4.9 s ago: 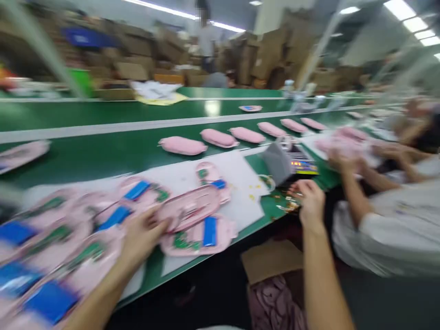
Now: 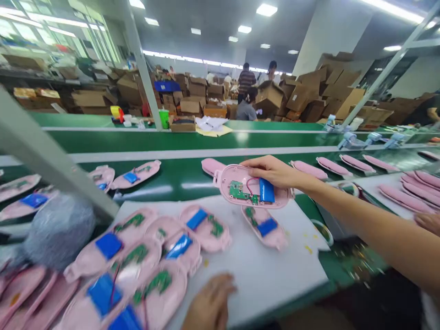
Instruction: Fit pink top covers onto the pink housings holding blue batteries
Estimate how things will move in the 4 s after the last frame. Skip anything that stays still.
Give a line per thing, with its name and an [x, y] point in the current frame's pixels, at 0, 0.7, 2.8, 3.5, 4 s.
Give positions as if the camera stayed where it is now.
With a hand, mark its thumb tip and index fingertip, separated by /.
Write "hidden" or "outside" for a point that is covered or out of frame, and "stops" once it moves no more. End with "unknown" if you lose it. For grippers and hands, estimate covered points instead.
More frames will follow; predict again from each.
pink housing with blue battery: [254, 187] [262, 278] [260, 289] stops
pink top cover: hidden hidden outside [253, 264] [248, 264]
left hand: [227, 300]/[242, 290] [245, 268]/[245, 267] [241, 262]/[237, 256] [244, 283]/[249, 280] [240, 265]/[236, 257]
right hand: [248, 170]/[234, 168] [267, 263]/[256, 245] outside [247, 251]/[239, 246] [242, 248]/[236, 243]

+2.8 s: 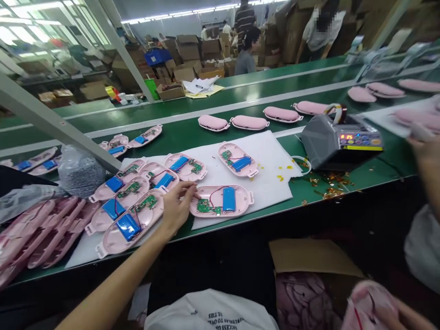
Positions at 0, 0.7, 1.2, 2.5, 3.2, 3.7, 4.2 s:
pink top cover: [370, 307] [236, 182] [234, 182] [224, 189] [238, 185] [239, 185] [232, 177]
left hand: [196, 185]/[196, 184] [194, 197]/[202, 197] [192, 187]/[190, 182] [196, 184]/[197, 178] [193, 190]/[198, 176] [194, 188]/[197, 177] [190, 183]/[196, 179]
right hand: [356, 278]/[351, 270] [198, 176]/[196, 176] [193, 174]/[193, 174] [354, 164]/[353, 165] [196, 182]/[203, 181] [201, 179]/[207, 176] [202, 171]/[203, 170]

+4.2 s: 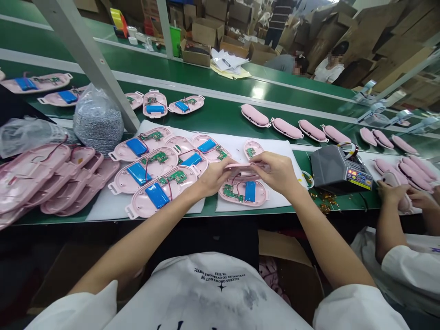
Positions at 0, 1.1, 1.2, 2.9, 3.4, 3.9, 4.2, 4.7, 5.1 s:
pink top cover: [242, 170] [226, 159] [226, 159] [251, 121] stops
pink housing with blue battery: [186, 105] [186, 105] [186, 105] hidden hidden [247, 190] [240, 196] stops
pink top cover: hidden hidden hidden [297, 289] [291, 262] [282, 225] [275, 196] [243, 176] [239, 173]
left hand: [234, 170]/[238, 168] [219, 160]/[217, 154] [220, 161]/[217, 155] unknown
right hand: [253, 164]/[251, 163] [242, 183]/[241, 184] [242, 186]/[242, 187] [296, 273]/[294, 278] unknown

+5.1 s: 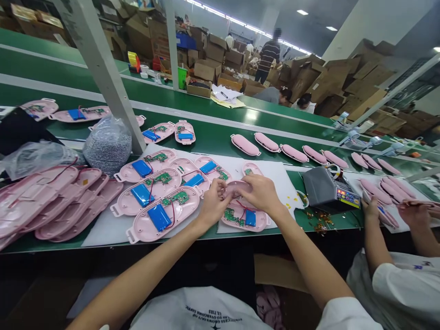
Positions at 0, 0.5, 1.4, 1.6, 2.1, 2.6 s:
left hand: [236, 193]/[228, 187] [234, 188]/[227, 188] [234, 196]/[235, 188] [232, 196]/[235, 187] [234, 194]/[235, 192] [233, 194]/[234, 188]
right hand: [239, 187]/[244, 186] [322, 194]/[313, 196] [242, 189]/[241, 194] [236, 191]/[235, 194] [241, 190]/[242, 191] [238, 188]/[238, 189]

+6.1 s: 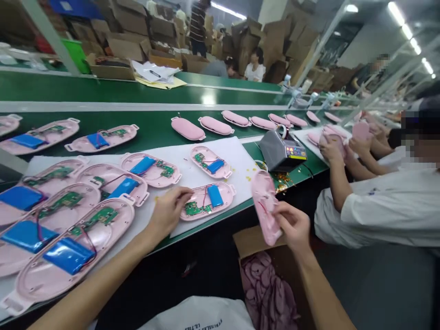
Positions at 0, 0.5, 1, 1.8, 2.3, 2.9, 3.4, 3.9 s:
pink housing with blue battery: [205, 201] [205, 201] [205, 201] [205, 201] [205, 201] [205, 201] [205, 201] [191, 213]
pink top cover: [266, 206] [225, 185] [208, 181] [200, 182] [199, 184] [198, 185] [204, 186] [195, 207]
left hand: [192, 193]/[194, 192] [178, 207]/[190, 206] [192, 195]/[197, 194] [191, 183]/[181, 176] unknown
right hand: [279, 217]/[276, 217] [237, 178]/[230, 172] [222, 170]/[211, 166] [188, 176]/[186, 171] [296, 156]/[289, 163] [191, 178]/[195, 182] [194, 177]/[200, 170] [205, 226]/[193, 194]

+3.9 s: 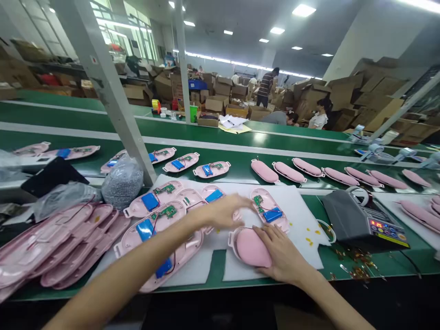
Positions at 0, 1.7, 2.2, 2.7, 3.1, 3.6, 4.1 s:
pink housing with blue battery: [249, 252] [249, 167] stops
pink top cover: [252, 247] [249, 164] stops
pink housing with blue battery: [212, 169] [249, 249] [251, 254] stops
pink top cover: hidden hidden hidden hidden [284, 251] [259, 218] [258, 219]
left hand: [241, 218]/[254, 207] [247, 253]/[248, 246] [247, 239]/[243, 234] [247, 233]/[241, 229] [239, 237]/[238, 235] [238, 246]/[242, 244] [238, 240]/[241, 241]

